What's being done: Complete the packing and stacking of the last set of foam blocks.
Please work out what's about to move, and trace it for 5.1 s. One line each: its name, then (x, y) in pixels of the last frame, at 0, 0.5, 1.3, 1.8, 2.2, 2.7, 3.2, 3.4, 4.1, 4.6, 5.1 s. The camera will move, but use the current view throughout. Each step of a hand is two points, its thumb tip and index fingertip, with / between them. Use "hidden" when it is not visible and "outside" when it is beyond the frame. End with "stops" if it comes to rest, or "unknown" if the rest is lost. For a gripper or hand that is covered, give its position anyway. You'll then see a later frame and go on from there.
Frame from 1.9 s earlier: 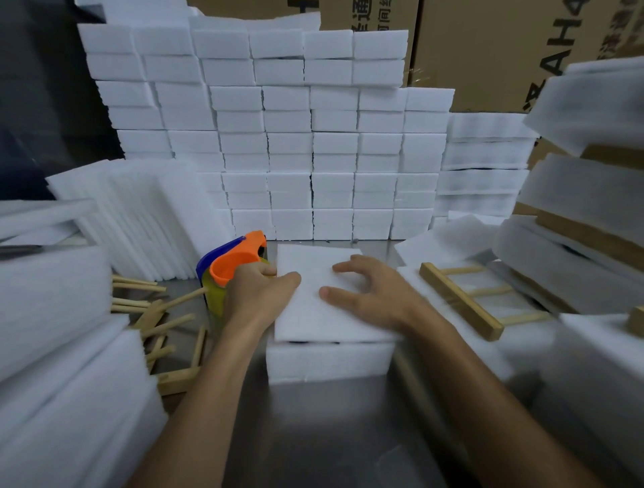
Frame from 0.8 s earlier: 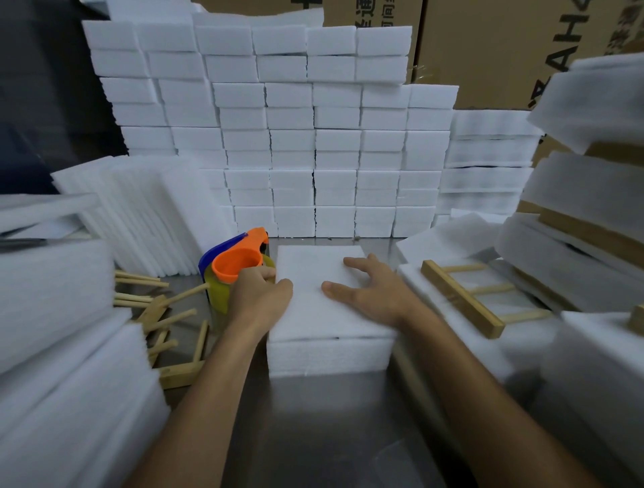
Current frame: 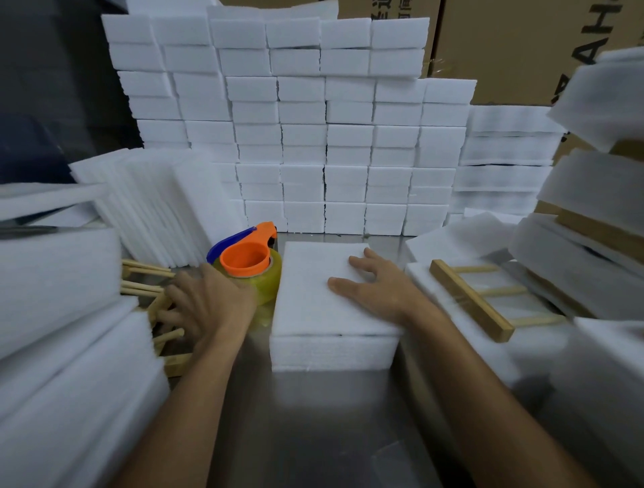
white foam block bundle: (333, 353) (333, 353) (333, 353) (333, 353) (333, 353) (333, 353) (333, 353) (332, 354) (322, 355) (314, 356) (314, 356)
wooden three-peg rack: (162, 310) (161, 315) (283, 220) (331, 190) (329, 231) (316, 235) (318, 270) (319, 270) (307, 272) (296, 273) (296, 271)
orange and blue tape dispenser: (245, 262) (245, 262) (245, 262) (245, 262) (245, 262) (245, 262) (245, 262) (245, 262) (245, 262) (228, 254) (221, 251)
left hand: (233, 283)/(207, 276) (215, 288)/(208, 272) (314, 258)/(333, 248) (381, 246)/(389, 218) (319, 212)/(313, 207) (298, 221)/(310, 237) (285, 277)/(291, 256) (282, 276)/(284, 266) (270, 277)/(271, 270) (249, 279)/(229, 247) (243, 282)/(219, 263)
right hand: (329, 279)/(347, 254) (328, 278)/(347, 253) (329, 227)/(321, 247) (386, 207)/(366, 221) (388, 204)/(365, 216) (343, 238)/(340, 236) (343, 269)/(341, 272) (343, 268)/(342, 271) (331, 273)/(328, 270) (326, 272)/(321, 274) (332, 265)/(329, 263)

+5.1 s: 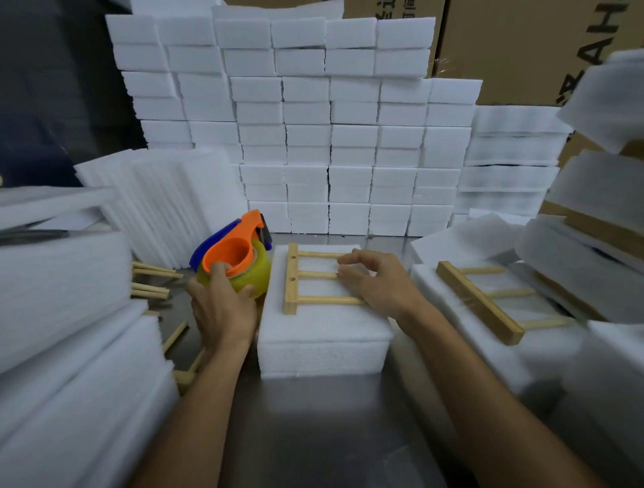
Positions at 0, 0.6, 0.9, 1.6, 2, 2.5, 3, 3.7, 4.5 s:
orange and blue tape dispenser: (232, 255) (280, 163) (343, 170) (320, 178) (295, 178) (342, 181) (357, 188) (419, 207) (355, 236)
left hand: (249, 284)/(225, 265) (264, 201)/(248, 195) (308, 215)/(318, 214) (325, 226)/(321, 221) (312, 227)/(304, 214) (266, 198)/(292, 197) (302, 222)/(310, 217) (260, 229)/(275, 223) (231, 269)/(233, 261)
right hand: (339, 267)/(336, 265) (365, 202)/(366, 195) (390, 173)/(369, 179) (361, 189)/(360, 175) (339, 151)/(343, 185) (323, 129)/(347, 167) (321, 148)/(364, 172) (380, 178)/(411, 200) (315, 213)/(360, 213)

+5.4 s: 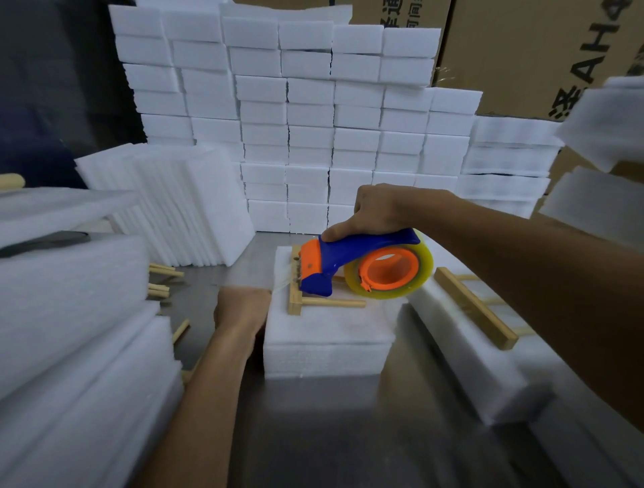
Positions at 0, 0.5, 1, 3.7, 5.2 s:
orange and blue tape dispenser: (366, 262) (366, 263) (370, 259) (386, 236) (360, 239)
left hand: (263, 293)/(262, 296) (278, 251)/(279, 225) (339, 301)/(304, 233) (337, 296)/(305, 241) (318, 261)/(297, 237)
right hand: (319, 233)/(362, 229) (319, 232)/(359, 231) (326, 230)/(367, 233) (370, 214)/(385, 205) (324, 247)/(345, 228)

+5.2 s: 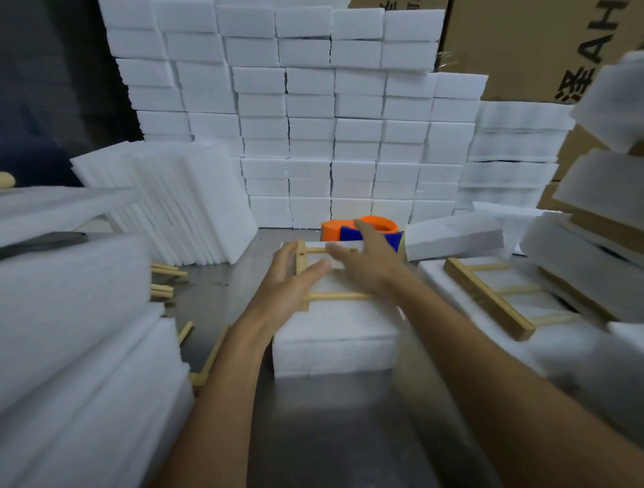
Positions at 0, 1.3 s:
white foam sheet: (336, 288) (350, 288)
wooden three-peg rack: (317, 279) (335, 270)
left hand: (324, 256)/(301, 232) (321, 252)/(298, 270)
right hand: (329, 241)/(350, 222) (393, 258)/(365, 260)

